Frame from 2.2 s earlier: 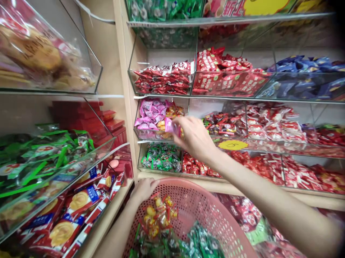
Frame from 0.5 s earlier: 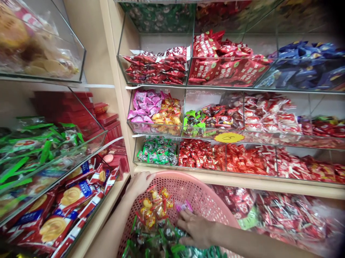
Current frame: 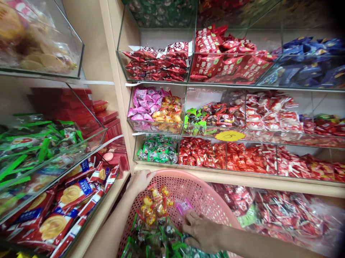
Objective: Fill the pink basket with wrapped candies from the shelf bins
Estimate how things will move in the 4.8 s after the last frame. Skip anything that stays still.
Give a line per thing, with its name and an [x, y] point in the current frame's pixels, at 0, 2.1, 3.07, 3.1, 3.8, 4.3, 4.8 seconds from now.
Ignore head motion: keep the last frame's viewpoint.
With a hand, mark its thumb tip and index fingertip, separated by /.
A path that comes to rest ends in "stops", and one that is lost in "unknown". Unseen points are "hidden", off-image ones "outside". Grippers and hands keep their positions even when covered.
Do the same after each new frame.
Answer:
pink perforated basket: [179, 220] [178, 202] [173, 186] [173, 186] [173, 186] [174, 190] [182, 208]
pink wrapped candy: hidden hidden [143, 93] [144, 93] [145, 89] [156, 98] [188, 207]
right hand: [187, 244]/[185, 236] [185, 202]/[181, 198] [143, 92]/[143, 94] [144, 92]/[143, 94] [148, 86]/[145, 90] [161, 95]/[158, 101] [191, 200]/[193, 205]

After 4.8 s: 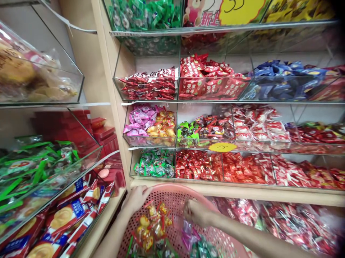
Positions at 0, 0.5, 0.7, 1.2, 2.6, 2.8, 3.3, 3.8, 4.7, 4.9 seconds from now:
pink perforated basket: [181, 228] [177, 214] [178, 212] [176, 210] [181, 235] [178, 226] [178, 217] [179, 224] [179, 232] [179, 226]
pink wrapped candy: [187, 226] [179, 222] [179, 222] [179, 222] hidden hidden hidden hidden hidden hidden
pink wrapped candy: hidden hidden hidden [137, 116] [180, 222] [180, 223] [176, 225] [176, 225] hidden hidden
gold wrapped candy: hidden hidden hidden hidden hidden hidden hidden [168, 129] [166, 192] [163, 206]
right hand: [191, 218]/[192, 224] [147, 138]/[146, 135] [140, 123]/[140, 113] [141, 126]/[134, 117] [190, 223]/[184, 223] [193, 228]/[183, 226] [169, 169]/[162, 165] [166, 130]/[171, 130] [166, 194]/[167, 194] [164, 207]/[164, 206]

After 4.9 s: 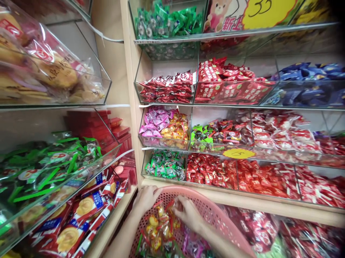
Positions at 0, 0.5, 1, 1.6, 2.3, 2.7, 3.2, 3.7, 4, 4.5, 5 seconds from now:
pink perforated basket: [190, 229] [184, 210] [186, 206] [188, 215] [193, 237] [195, 240] [193, 235] [190, 219] [191, 218] [187, 214] [187, 214]
gold wrapped candy: hidden hidden hidden [179, 116] [178, 114] [171, 196] [169, 205] [169, 210] [169, 210] hidden hidden
right hand: [174, 208]/[175, 207] [175, 220]/[169, 208] [177, 204]/[176, 194] [180, 122]/[181, 122] [184, 112]/[183, 111] [175, 186]/[173, 189] [172, 196]/[167, 200] [168, 186]/[167, 188] [170, 142]/[172, 135] [163, 134]/[173, 130] [165, 137]/[170, 134]

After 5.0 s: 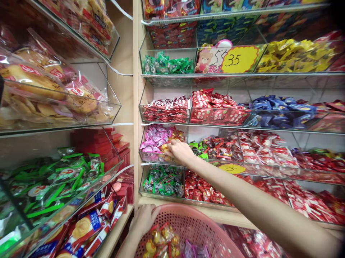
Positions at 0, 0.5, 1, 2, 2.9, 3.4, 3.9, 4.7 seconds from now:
pink perforated basket: [188, 237] [191, 243] [193, 254] [193, 256] [186, 236] [187, 237] [190, 244] [190, 247]
gold wrapped candy: [165, 148] [168, 147] [172, 149] [156, 253] hidden hidden hidden hidden
gold wrapped candy: hidden hidden hidden hidden [165, 148] [165, 149] [166, 149] [179, 134]
right hand: [165, 153]/[170, 150] [167, 148]/[174, 152] [174, 148]/[175, 151] outside [166, 151]/[164, 146] [166, 149]/[165, 147] [165, 151]/[166, 146] [179, 135]/[181, 132]

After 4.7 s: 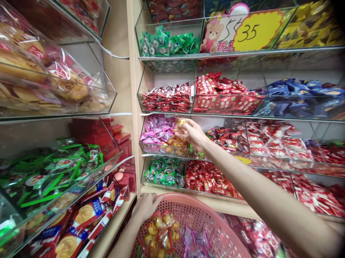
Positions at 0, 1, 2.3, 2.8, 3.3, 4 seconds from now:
pink perforated basket: [190, 232] [189, 232] [193, 255] [191, 241] [190, 229] [190, 226]
gold wrapped candy: [181, 124] [174, 137] [163, 220] [160, 215] hidden hidden
right hand: [180, 125]/[182, 122] [175, 143]/[174, 141] [158, 231]/[156, 223] [157, 223]/[162, 208] [162, 209]/[165, 198] [163, 132]/[172, 129]

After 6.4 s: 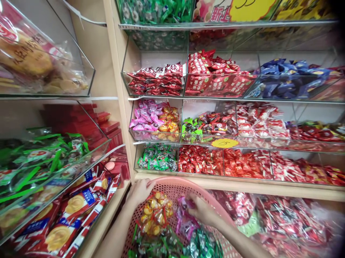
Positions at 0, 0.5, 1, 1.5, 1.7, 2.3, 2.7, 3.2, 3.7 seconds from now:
pink perforated basket: [184, 226] [178, 203] [169, 188] [177, 191] [176, 191] [177, 195] [177, 196] [178, 198] [179, 199]
right hand: [191, 210]/[188, 203] [192, 205]/[191, 206] [182, 187]/[178, 186] [160, 127]/[150, 116] [159, 129]/[148, 114] [155, 127]/[150, 120] [153, 127]/[145, 113] [151, 126]/[144, 116] [152, 127]/[146, 117]

